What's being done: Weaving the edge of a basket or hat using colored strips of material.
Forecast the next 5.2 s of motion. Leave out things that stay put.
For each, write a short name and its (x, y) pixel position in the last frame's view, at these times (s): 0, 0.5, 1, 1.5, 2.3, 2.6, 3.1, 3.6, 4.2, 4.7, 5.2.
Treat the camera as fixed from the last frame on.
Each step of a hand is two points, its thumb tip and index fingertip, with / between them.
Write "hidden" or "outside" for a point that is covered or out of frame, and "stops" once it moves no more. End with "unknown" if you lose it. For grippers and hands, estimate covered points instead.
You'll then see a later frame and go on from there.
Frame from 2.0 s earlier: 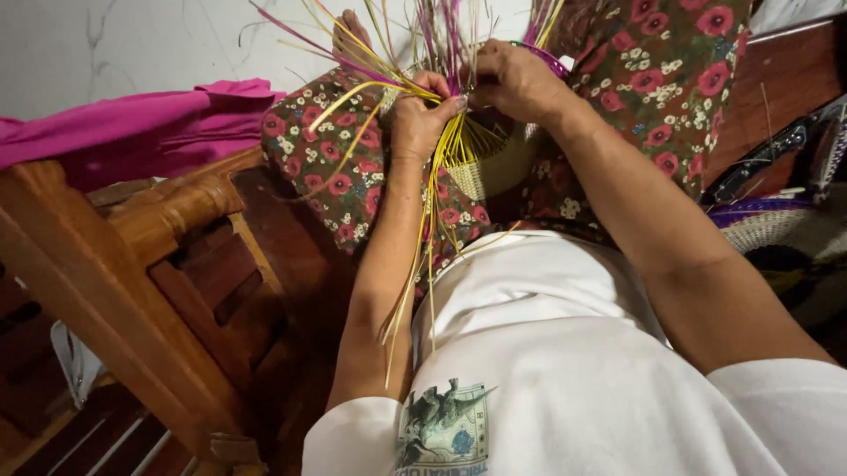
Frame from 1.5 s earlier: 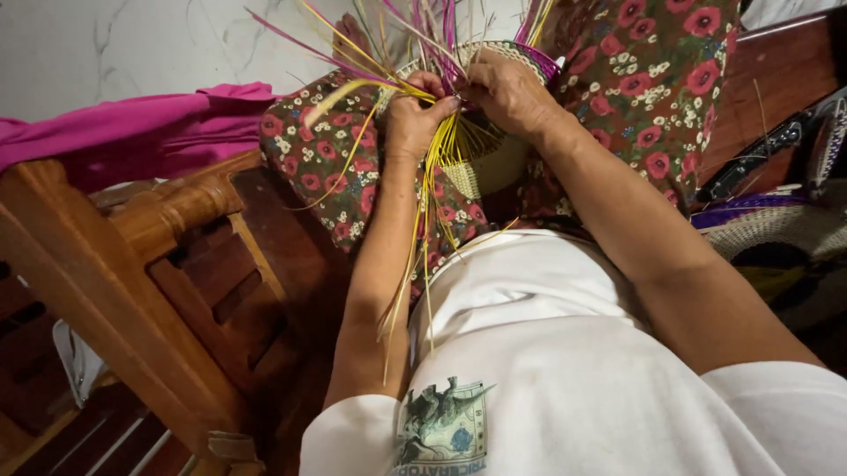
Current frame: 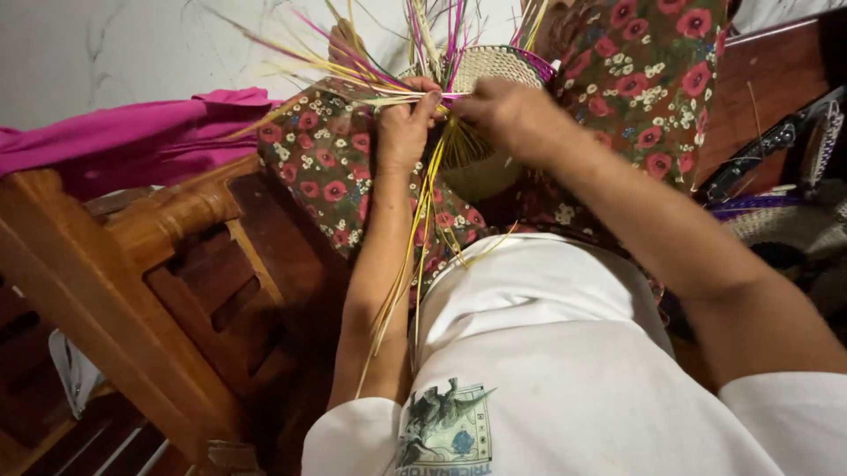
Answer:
woven straw basket with loose yellow and magenta strips: (476, 122) (471, 122) (472, 121) (469, 121) (463, 125) stops
left hand: (435, 91)/(434, 91) (434, 87)/(434, 88) (439, 83)/(439, 84) (434, 85)/(436, 84) (432, 81)/(426, 104) (427, 78)/(415, 116) (431, 72)/(424, 89) (440, 89)/(411, 73) (400, 32)/(378, 10) (435, 113)/(419, 109) (427, 112)/(422, 114)
right hand: (476, 121)/(453, 106) (447, 112)/(437, 93) (463, 89)/(472, 88) (451, 68)/(472, 83) (439, 80)/(445, 90) (441, 87)/(441, 89) (444, 94)/(445, 98) (447, 93)/(446, 87) (449, 102)/(444, 107) (445, 106)/(457, 104) (450, 109)/(453, 99)

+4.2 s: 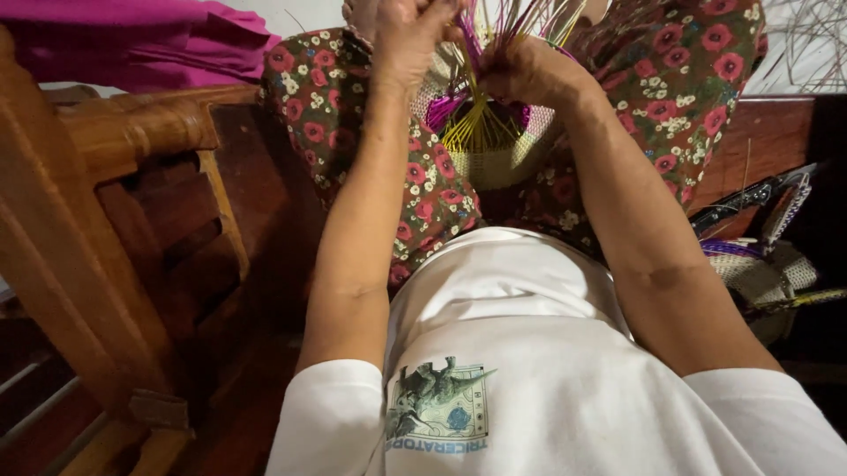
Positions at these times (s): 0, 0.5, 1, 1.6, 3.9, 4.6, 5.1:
left hand: outside (461, 95)/(446, 87) (451, 93)/(448, 93) (431, 72)/(423, 89) (473, 71)/(464, 78) (479, 79)/(476, 87) (464, 84)/(460, 92)
right hand: (483, 86)/(477, 91) (479, 90)/(492, 90) (480, 94)/(486, 85) (478, 104)/(487, 88) (481, 85)/(485, 82) (477, 106)/(482, 95) (490, 46)/(491, 57)

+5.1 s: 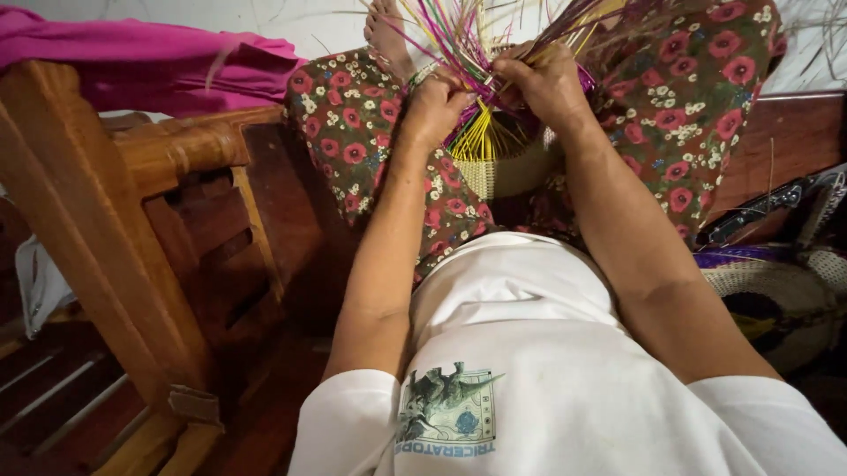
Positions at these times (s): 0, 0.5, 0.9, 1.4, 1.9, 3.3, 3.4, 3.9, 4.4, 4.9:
left hand: (473, 96)/(469, 104) (458, 92)/(460, 98) (474, 87)/(463, 100) (479, 91)/(471, 94) (485, 101)/(477, 83) (487, 100)/(475, 98) (490, 99)/(474, 103) (489, 81)/(460, 99) (487, 78)/(455, 100) (493, 79)/(482, 87)
right hand: (495, 60)/(496, 70) (498, 68)/(501, 90) (503, 76)/(504, 89) (504, 58)/(500, 73) (501, 60)/(498, 70) (505, 62)/(512, 87) (506, 62)/(511, 85) (510, 96)/(515, 96) (510, 88)/(509, 87) (504, 73)/(505, 77)

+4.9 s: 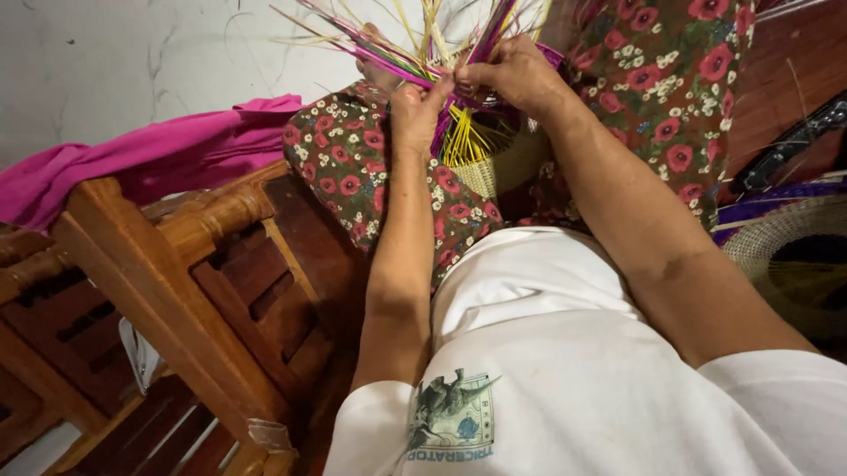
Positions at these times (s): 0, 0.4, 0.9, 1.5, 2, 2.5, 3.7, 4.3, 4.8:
left hand: (453, 81)/(446, 90) (444, 71)/(427, 100) (440, 79)/(435, 78) (455, 101)/(449, 92) (442, 80)/(426, 81) (461, 106)/(451, 82) (434, 113)/(411, 102) (458, 93)/(445, 107) (444, 83)/(442, 96)

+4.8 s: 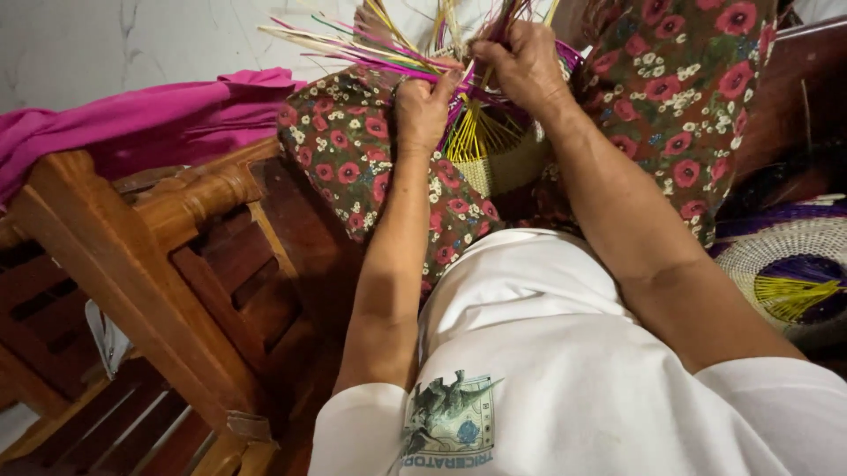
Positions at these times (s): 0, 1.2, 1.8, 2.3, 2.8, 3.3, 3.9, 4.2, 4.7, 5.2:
left hand: (457, 69)/(454, 83) (462, 61)/(456, 66) (465, 57)/(458, 65) (466, 56)/(469, 55) (466, 56)/(468, 55) (464, 57)/(468, 58) (462, 63)/(465, 60) (459, 60)/(465, 59) (463, 67)/(455, 88) (463, 67)/(465, 67)
right hand: (475, 42)/(494, 57) (499, 60)/(492, 61) (490, 43)/(491, 59) (484, 42)/(497, 53) (494, 45)/(497, 54) (489, 52)/(497, 59) (504, 40)/(510, 52) (497, 48)/(506, 61) (509, 70)/(534, 70) (483, 57)/(488, 56)

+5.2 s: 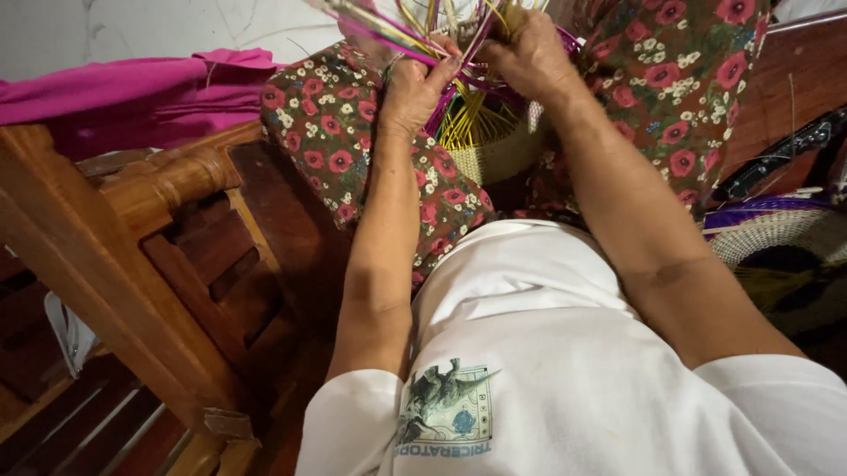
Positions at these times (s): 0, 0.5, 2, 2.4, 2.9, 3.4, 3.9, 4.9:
right hand: (480, 50)/(484, 48) (487, 47)/(488, 57) (482, 51)/(509, 64) (490, 60)/(514, 65) (498, 61)/(517, 68) (474, 65)/(474, 48) (481, 68)/(487, 48) (466, 51)/(466, 57)

